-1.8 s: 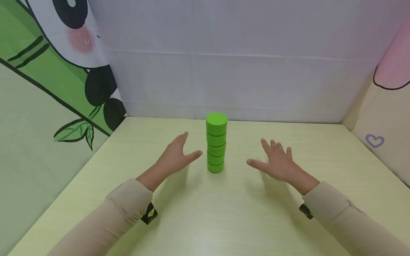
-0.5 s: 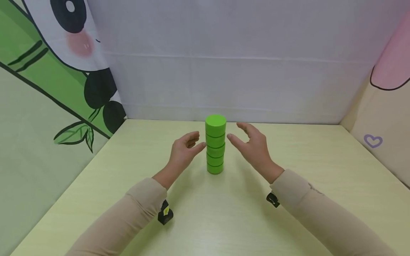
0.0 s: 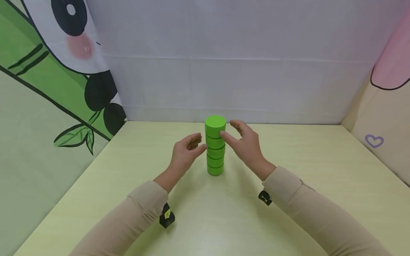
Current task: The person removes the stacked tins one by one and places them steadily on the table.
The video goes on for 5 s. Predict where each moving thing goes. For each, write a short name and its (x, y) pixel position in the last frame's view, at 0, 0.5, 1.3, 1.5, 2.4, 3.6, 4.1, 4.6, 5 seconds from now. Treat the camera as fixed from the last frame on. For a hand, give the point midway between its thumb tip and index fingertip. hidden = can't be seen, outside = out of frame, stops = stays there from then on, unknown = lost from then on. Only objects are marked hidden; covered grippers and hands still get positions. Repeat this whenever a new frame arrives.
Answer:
round green tin: (215, 127) (215, 127) (215, 126) (215, 126) (215, 126) (234, 122) (247, 118) (249, 119) (250, 126)
left hand: (198, 139) (202, 138) (207, 138) (208, 137) (208, 137) (208, 137) (218, 127) (222, 120) unknown
right hand: (220, 126) (216, 126) (210, 125) (210, 124) (209, 124) (229, 121) (242, 117) (245, 119) (245, 126)

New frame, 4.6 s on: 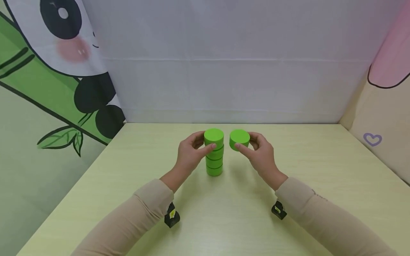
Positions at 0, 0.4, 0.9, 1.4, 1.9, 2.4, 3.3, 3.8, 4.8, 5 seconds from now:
round green tin: (240, 139) (241, 148) (240, 153) (228, 178) (229, 180) (228, 183) stops
right hand: (234, 139) (235, 147) (234, 152) (226, 173) (226, 174) (225, 178) (227, 181) (226, 180) (215, 148) (207, 146)

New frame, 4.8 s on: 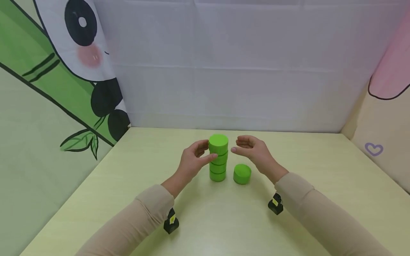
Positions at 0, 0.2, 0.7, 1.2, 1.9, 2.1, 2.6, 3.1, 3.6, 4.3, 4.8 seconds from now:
round green tin: (218, 144) (218, 144) (218, 144) (218, 144) (218, 144) (220, 143) (229, 143) (241, 145) (250, 152) (261, 162) (261, 168)
right hand: (229, 143) (222, 141) (215, 141) (210, 142) (211, 143) (212, 142) (221, 142) (233, 145) (243, 151) (254, 159) (255, 165)

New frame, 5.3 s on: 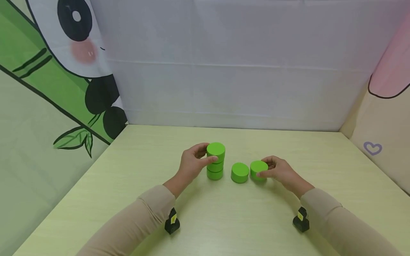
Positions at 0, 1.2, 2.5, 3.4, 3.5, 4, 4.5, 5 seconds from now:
right hand: (252, 168) (254, 175) (243, 148) (215, 149) (214, 149) (212, 150) stops

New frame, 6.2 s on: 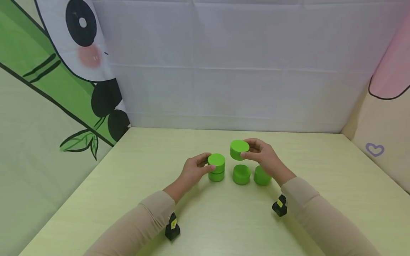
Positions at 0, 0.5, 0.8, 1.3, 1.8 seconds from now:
round green tin: (240, 150) (251, 151) (257, 151) (263, 155) (271, 157)
right hand: (235, 149) (247, 150) (252, 150) (258, 153) (266, 155)

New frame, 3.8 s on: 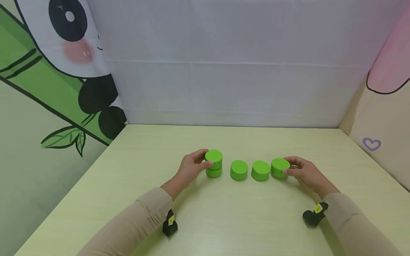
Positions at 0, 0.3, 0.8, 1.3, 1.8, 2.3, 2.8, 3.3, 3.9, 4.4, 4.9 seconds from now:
round green tin: (280, 168) (280, 172) (265, 180) (265, 185) (265, 186) (266, 189) stops
right hand: (276, 165) (277, 169) (263, 177) (265, 182) (265, 183) (266, 182) (249, 159) (205, 161) (195, 164) (193, 164) (192, 166)

